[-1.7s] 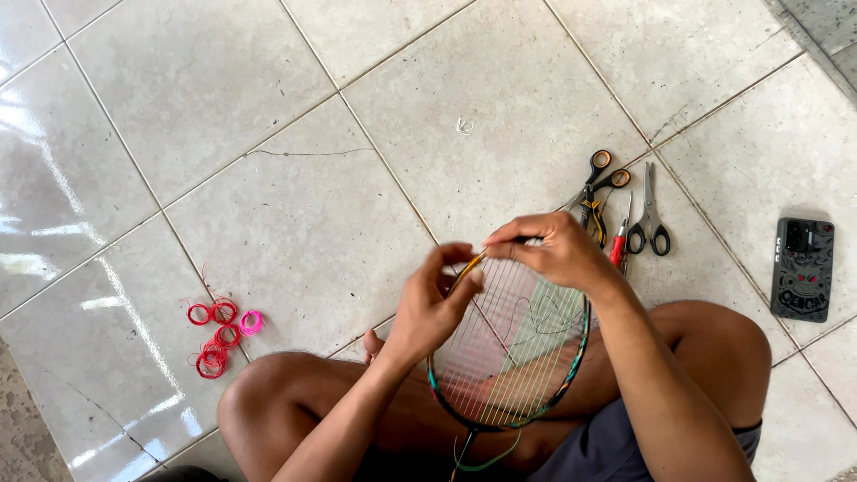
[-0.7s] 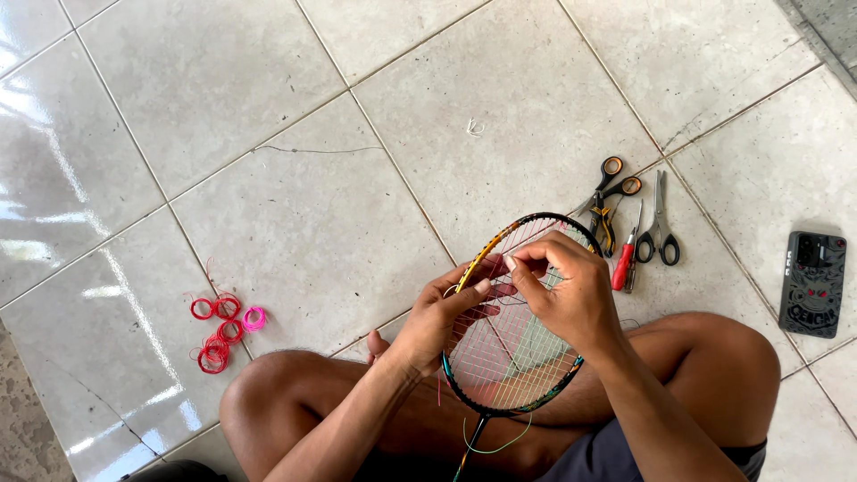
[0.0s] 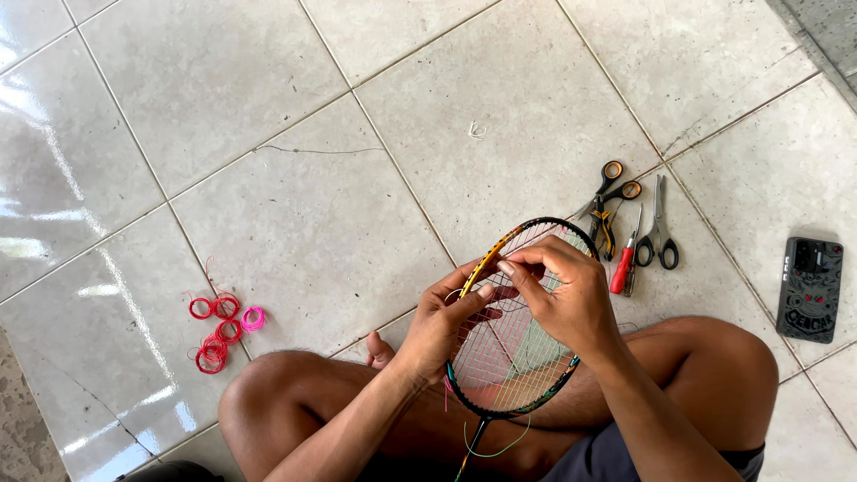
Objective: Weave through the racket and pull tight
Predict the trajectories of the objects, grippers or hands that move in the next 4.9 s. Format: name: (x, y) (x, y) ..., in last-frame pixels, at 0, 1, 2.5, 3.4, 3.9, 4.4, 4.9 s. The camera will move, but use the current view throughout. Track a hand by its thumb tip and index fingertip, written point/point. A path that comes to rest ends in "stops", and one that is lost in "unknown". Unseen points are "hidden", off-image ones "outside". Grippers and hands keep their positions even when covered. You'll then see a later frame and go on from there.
badminton racket: (522, 324) (439, 306) (445, 319) (443, 323) (439, 322) (437, 322) (459, 320)
black racket string: (502, 292) (589, 257) (526, 288) (520, 287) (497, 289) (494, 285) (501, 283)
left hand: (495, 289)/(496, 258) (420, 203)/(398, 231) (424, 213)/(412, 231) (424, 217)/(411, 233) (422, 224)/(408, 229) (415, 230)/(408, 228) (427, 234)/(438, 213)
right hand: (503, 260)/(504, 260) (793, 205)/(784, 209) (533, 285)/(533, 291) (527, 288)/(521, 259) (507, 285)/(505, 253) (501, 287)/(501, 261) (515, 288)/(508, 246)

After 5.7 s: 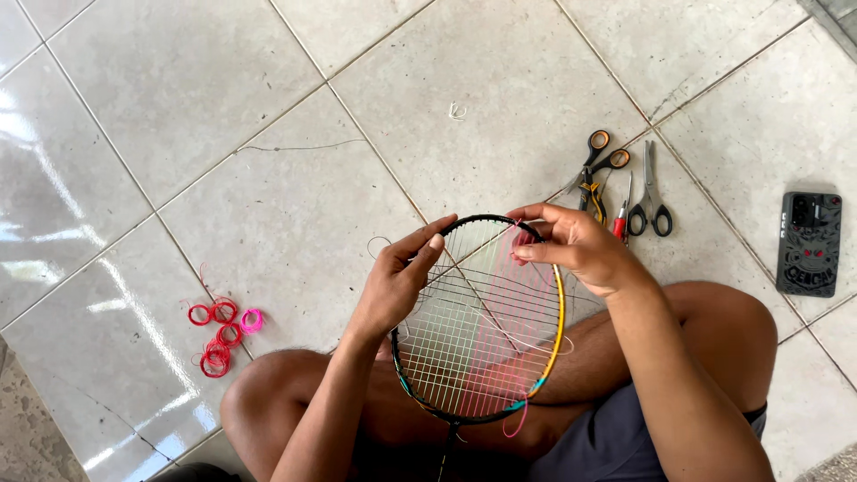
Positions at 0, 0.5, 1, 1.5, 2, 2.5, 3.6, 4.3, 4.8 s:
badminton racket: (478, 320) (492, 323) (500, 327) (505, 333) (502, 333) (508, 337) (514, 347) (518, 307) (519, 309)
black racket string: (495, 277) (501, 278) (503, 280) (496, 284) (493, 284) (497, 287) (496, 294) (502, 264) (496, 283)
left hand: (440, 242)/(455, 219) (453, 249)/(466, 221) (463, 255)/(480, 228) (476, 264)/(487, 231) (482, 262)/(481, 262) (477, 282)/(491, 261) (478, 274)/(486, 269) (483, 278)/(482, 240) (489, 284)/(490, 240)
right hand: (517, 256)/(508, 217) (517, 252)/(508, 212) (511, 253)/(502, 214) (506, 260)/(495, 227) (492, 260)/(482, 228) (499, 263)/(483, 234) (487, 280)/(472, 264) (511, 238)/(507, 225) (500, 246)/(502, 247)

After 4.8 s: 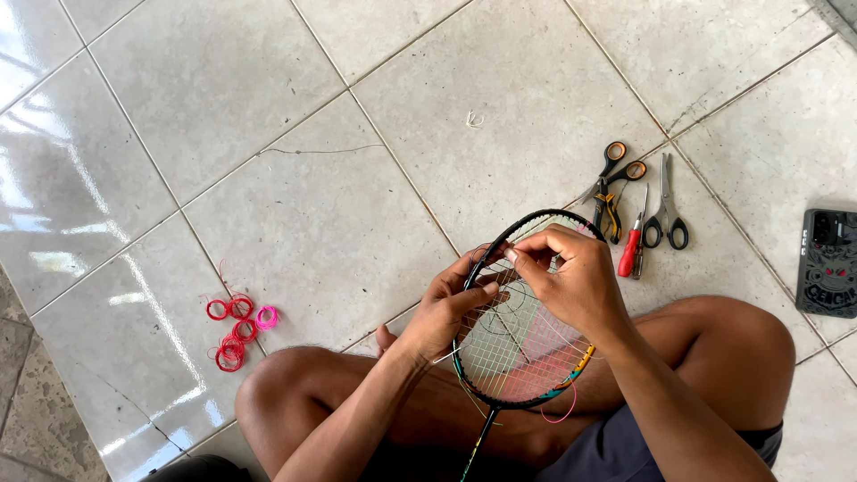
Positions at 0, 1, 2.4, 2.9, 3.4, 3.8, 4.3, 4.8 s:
badminton racket: (528, 315) (459, 316) (412, 314) (414, 315) (405, 316) (414, 318) (419, 320) (409, 326)
black racket string: (506, 288) (533, 284) (506, 274) (503, 260) (530, 236) (504, 240) (494, 238) (533, 228)
left hand: (499, 288)/(501, 245) (460, 206)/(453, 224) (401, 204)/(380, 227) (407, 206)/(384, 230) (384, 206)/(360, 235) (405, 208)/(384, 231) (413, 214)/(391, 236) (395, 215)/(374, 240)
right hand: (511, 251)/(513, 252) (566, 226)/(556, 232) (536, 229)/(525, 229) (504, 269)/(478, 245) (632, 177)/(622, 162) (496, 268)/(477, 254) (496, 261)/(491, 268) (609, 177)/(602, 169)

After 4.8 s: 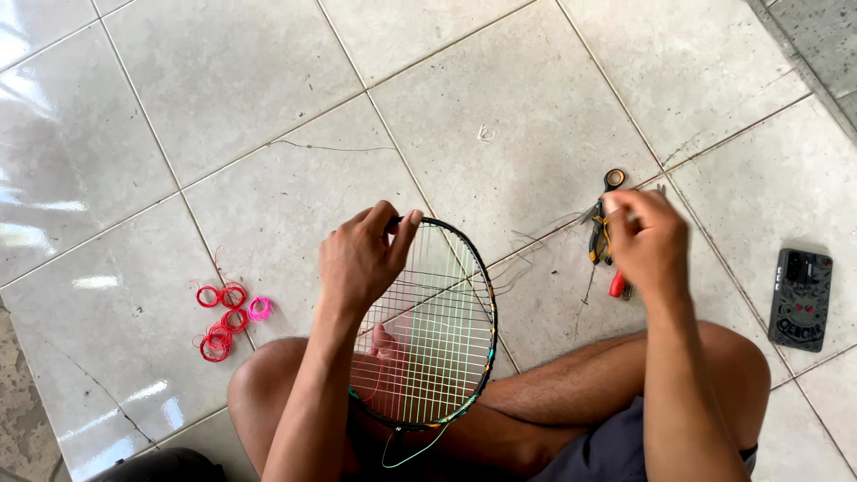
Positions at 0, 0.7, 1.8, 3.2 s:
badminton racket: (420, 324) (427, 322) (419, 328) (436, 337)
black racket string: (542, 241) (507, 247) (516, 260) (560, 317)
left hand: (417, 215)/(392, 237) (431, 216)/(406, 235) (419, 215)/(397, 235) (442, 279)/(426, 234)
right hand: (618, 199)/(613, 191) (508, 269)/(501, 274) (532, 282)/(515, 301) (593, 232)/(603, 250)

